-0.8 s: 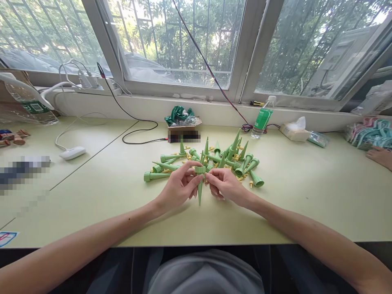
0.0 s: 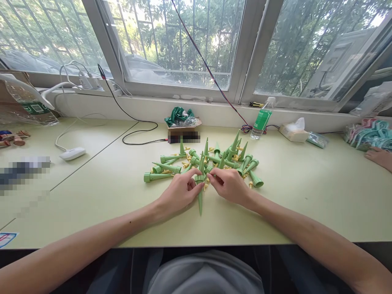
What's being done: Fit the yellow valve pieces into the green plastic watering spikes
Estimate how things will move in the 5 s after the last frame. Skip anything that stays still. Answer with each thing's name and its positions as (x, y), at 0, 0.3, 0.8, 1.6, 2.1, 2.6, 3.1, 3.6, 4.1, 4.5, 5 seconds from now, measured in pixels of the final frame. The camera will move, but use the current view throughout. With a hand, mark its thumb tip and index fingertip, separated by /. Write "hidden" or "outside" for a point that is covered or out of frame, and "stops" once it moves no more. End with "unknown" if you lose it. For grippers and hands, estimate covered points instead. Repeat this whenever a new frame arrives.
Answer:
left hand: (205, 183)/(204, 179) (203, 183)/(204, 177) (183, 161)/(185, 161) (171, 177)/(171, 181) (173, 176)/(171, 182) (179, 167)/(174, 171) (200, 181)/(202, 181) (203, 184)/(207, 182) (199, 177)/(199, 180) (201, 180)/(201, 178) (203, 186)/(203, 181)
right hand: (209, 176)/(212, 184) (207, 183)/(210, 190) (207, 182)/(205, 185) (207, 182)/(206, 186) (207, 183)/(207, 189) (206, 183)/(208, 189) (206, 181)/(205, 183) (206, 182)/(205, 187) (211, 172)/(211, 173) stops

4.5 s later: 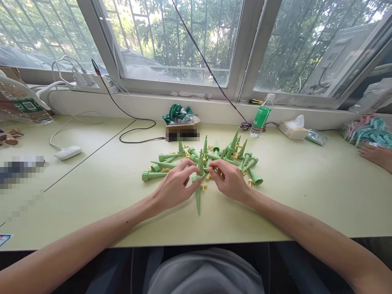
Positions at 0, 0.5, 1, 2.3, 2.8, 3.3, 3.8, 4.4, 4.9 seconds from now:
green plastic watering spike: (198, 194) (198, 194) (197, 192) (196, 185) (197, 185) (197, 188) stops
small yellow valve piece: (209, 169) (207, 170) (207, 167) (203, 172) (202, 175) (202, 177) stops
right hand: (210, 170)/(210, 170) (209, 171)/(208, 171) (211, 169)/(208, 169) (211, 170)/(209, 171) (207, 174)/(205, 176) (206, 177)/(202, 178) (208, 177)/(202, 179) (206, 177)/(203, 178) (205, 177)/(206, 182)

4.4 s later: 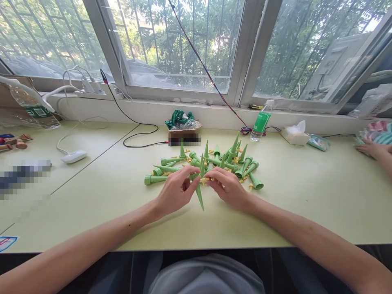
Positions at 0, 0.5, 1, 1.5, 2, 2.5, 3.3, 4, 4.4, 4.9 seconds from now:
right hand: (208, 181)/(204, 182) (207, 181)/(208, 186) (206, 182)/(206, 186) (206, 184)/(204, 184) (206, 183)/(205, 183) (206, 182)/(206, 186) (206, 182)/(208, 189) (206, 183)/(210, 191) (205, 186)/(211, 191) (205, 185)/(216, 193)

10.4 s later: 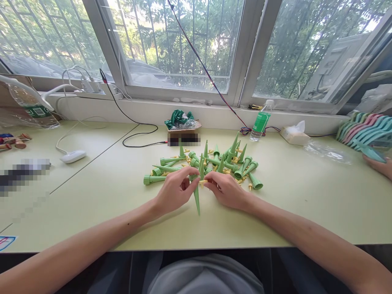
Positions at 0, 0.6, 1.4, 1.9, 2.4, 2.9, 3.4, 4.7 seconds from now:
green plastic watering spike: (196, 194) (195, 195) (195, 195) (195, 196) (195, 194) (194, 185) (200, 188) (216, 178)
left hand: (197, 179)/(198, 178) (198, 179)/(199, 179) (198, 179)/(197, 178) (198, 180)/(197, 178) (199, 178)/(196, 176) (198, 170)/(194, 171) (203, 178)/(200, 183) (187, 172)/(188, 166)
right hand: (205, 183)/(205, 185) (205, 184)/(206, 188) (207, 184)/(204, 186) (207, 187)/(203, 189) (205, 185)/(201, 184) (203, 192)/(200, 185) (206, 193)/(200, 192) (214, 172)/(222, 181)

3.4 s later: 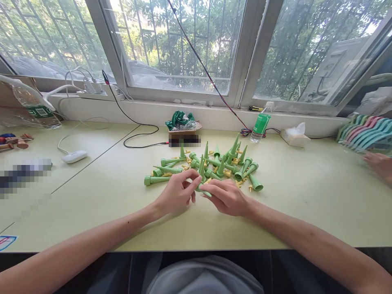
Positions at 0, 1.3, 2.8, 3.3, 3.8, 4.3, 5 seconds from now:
green plastic watering spike: (201, 189) (216, 179) (220, 173) stops
green plastic watering spike: hidden (185, 174) (186, 175) (186, 172) (187, 166) (197, 171) (202, 185)
left hand: (203, 179)/(201, 184) (188, 173)/(188, 167) (189, 175)/(182, 180) (186, 173)/(183, 174) (188, 168)/(187, 163) (193, 177)/(199, 168) (202, 189)/(205, 185)
right hand: (207, 194)/(200, 193) (214, 173)/(222, 183) (208, 196)/(206, 202) (208, 196)/(206, 202) (207, 194)/(206, 201) (207, 188)/(201, 181) (207, 185)/(210, 189)

